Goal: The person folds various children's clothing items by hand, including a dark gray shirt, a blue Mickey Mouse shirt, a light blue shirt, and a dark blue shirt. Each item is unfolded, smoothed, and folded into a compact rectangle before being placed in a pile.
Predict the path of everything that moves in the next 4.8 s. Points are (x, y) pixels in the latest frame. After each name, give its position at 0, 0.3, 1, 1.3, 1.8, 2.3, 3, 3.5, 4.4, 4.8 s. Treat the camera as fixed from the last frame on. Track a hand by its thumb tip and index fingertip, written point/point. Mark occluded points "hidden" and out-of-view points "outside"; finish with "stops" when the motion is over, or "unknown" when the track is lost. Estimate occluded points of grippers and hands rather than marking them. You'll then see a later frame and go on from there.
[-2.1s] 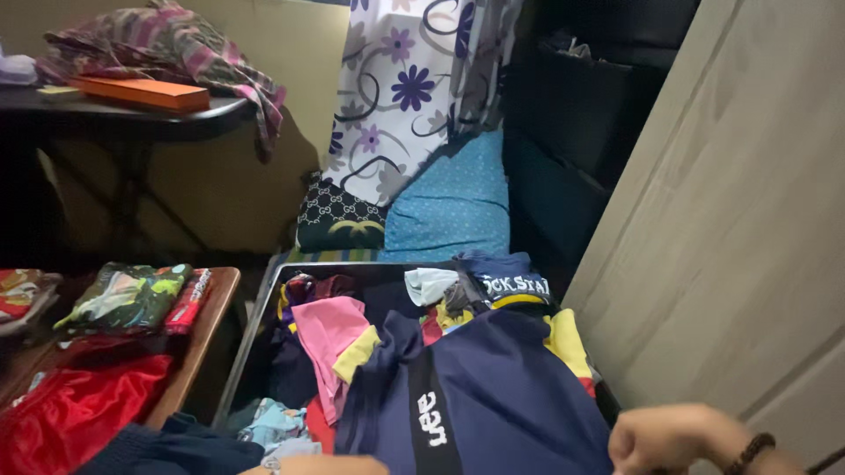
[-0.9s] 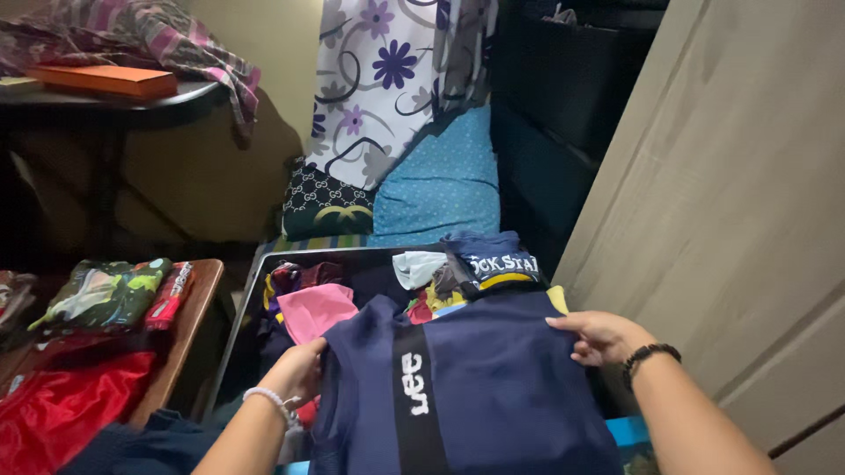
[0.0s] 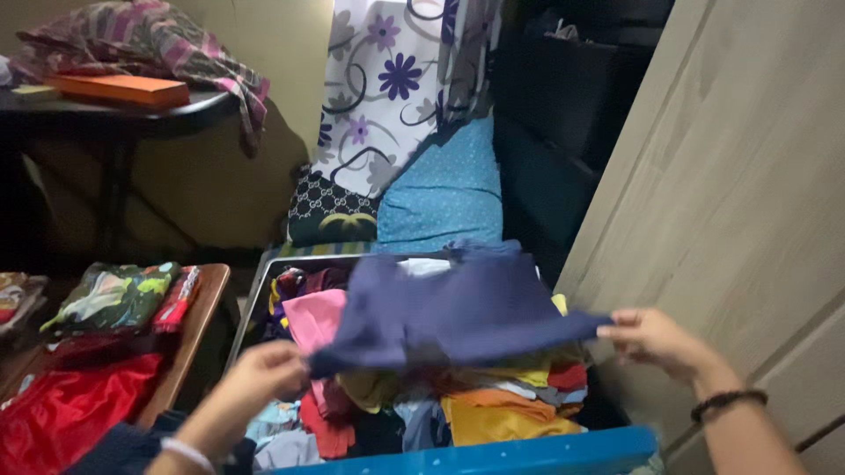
navy blue shirt with black stripe and white lettering: (452, 321) (460, 339) (469, 381) (467, 373) (464, 374) (460, 365) (451, 366) (469, 351) (458, 359) (458, 361)
left hand: (304, 363)/(315, 359) (311, 393)/(312, 392) (320, 363)/(334, 364) (342, 339)/(349, 352) (382, 378)/(374, 360) (368, 360)/(372, 359) (335, 395)/(344, 386) (377, 395)/(369, 386) (360, 430)/(372, 387) (352, 388)/(352, 385)
right hand: (600, 329)/(604, 334) (617, 342)/(605, 316) (606, 319)/(606, 321) (556, 312)/(568, 303) (544, 340)/(556, 336) (551, 319)/(549, 321) (582, 339)/(567, 339) (429, 373)/(424, 369) (412, 382)/(417, 378) (419, 395)/(411, 375)

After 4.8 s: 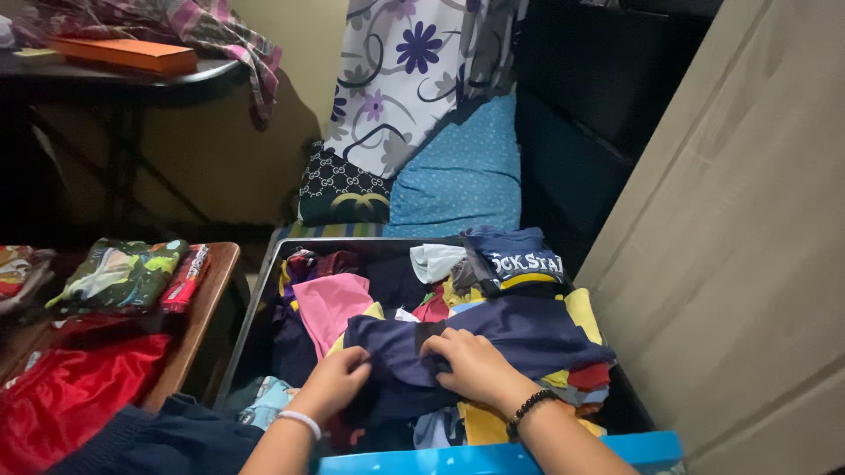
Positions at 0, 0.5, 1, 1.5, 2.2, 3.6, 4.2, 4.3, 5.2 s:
navy blue shirt with black stripe and white lettering: (478, 346) (484, 350) (486, 349) (476, 356) (473, 346) (479, 346) (485, 350) (494, 349) (518, 338)
left hand: (368, 367)/(368, 363) (364, 334)/(359, 345) (361, 343)/(351, 341) (378, 365)/(382, 356) (454, 365)/(433, 318) (549, 377)/(514, 330) (515, 332)/(498, 332) (506, 337)/(486, 324) (513, 350)/(486, 297)
right hand: (438, 378)/(430, 358) (409, 350)/(431, 344) (425, 337)/(442, 329) (458, 335)/(463, 310) (549, 324)/(580, 328) (522, 321)/(523, 302) (525, 310)/(525, 291) (518, 328)/(519, 305) (562, 318)/(565, 307)

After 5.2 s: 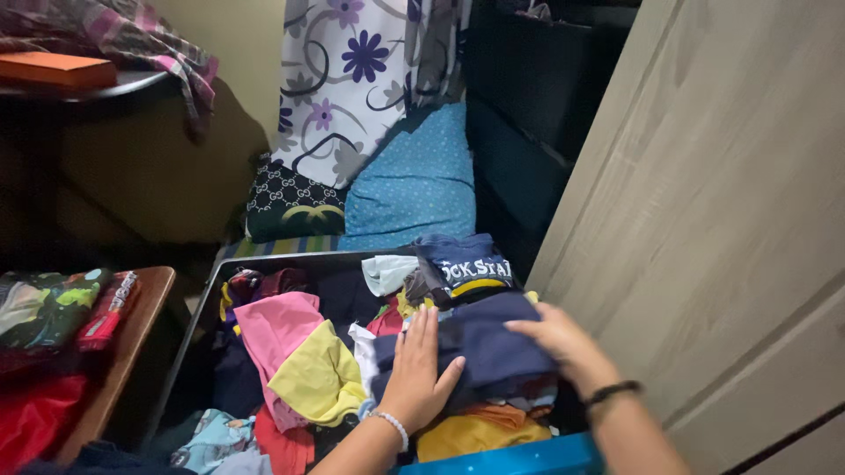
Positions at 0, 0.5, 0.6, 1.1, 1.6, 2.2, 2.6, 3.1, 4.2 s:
navy blue shirt with black stripe and white lettering: (469, 350) (483, 370) (491, 368) (471, 372) (472, 371) (451, 345) (423, 336) (471, 244) (473, 255)
left hand: (461, 363)/(433, 310) (461, 320)/(462, 326) (456, 317)/(456, 323) (449, 355)/(436, 314) (477, 394)/(449, 339) (407, 337)/(437, 347) (406, 337)/(419, 337) (452, 243)/(434, 232) (326, 285)/(314, 275)
right hand: (512, 326)/(516, 314) (520, 310)/(532, 284) (500, 305)/(505, 290) (461, 354)/(462, 328) (471, 349)/(478, 319) (459, 346)/(450, 328) (455, 324)/(460, 302) (506, 241)/(512, 221) (440, 229)/(458, 208)

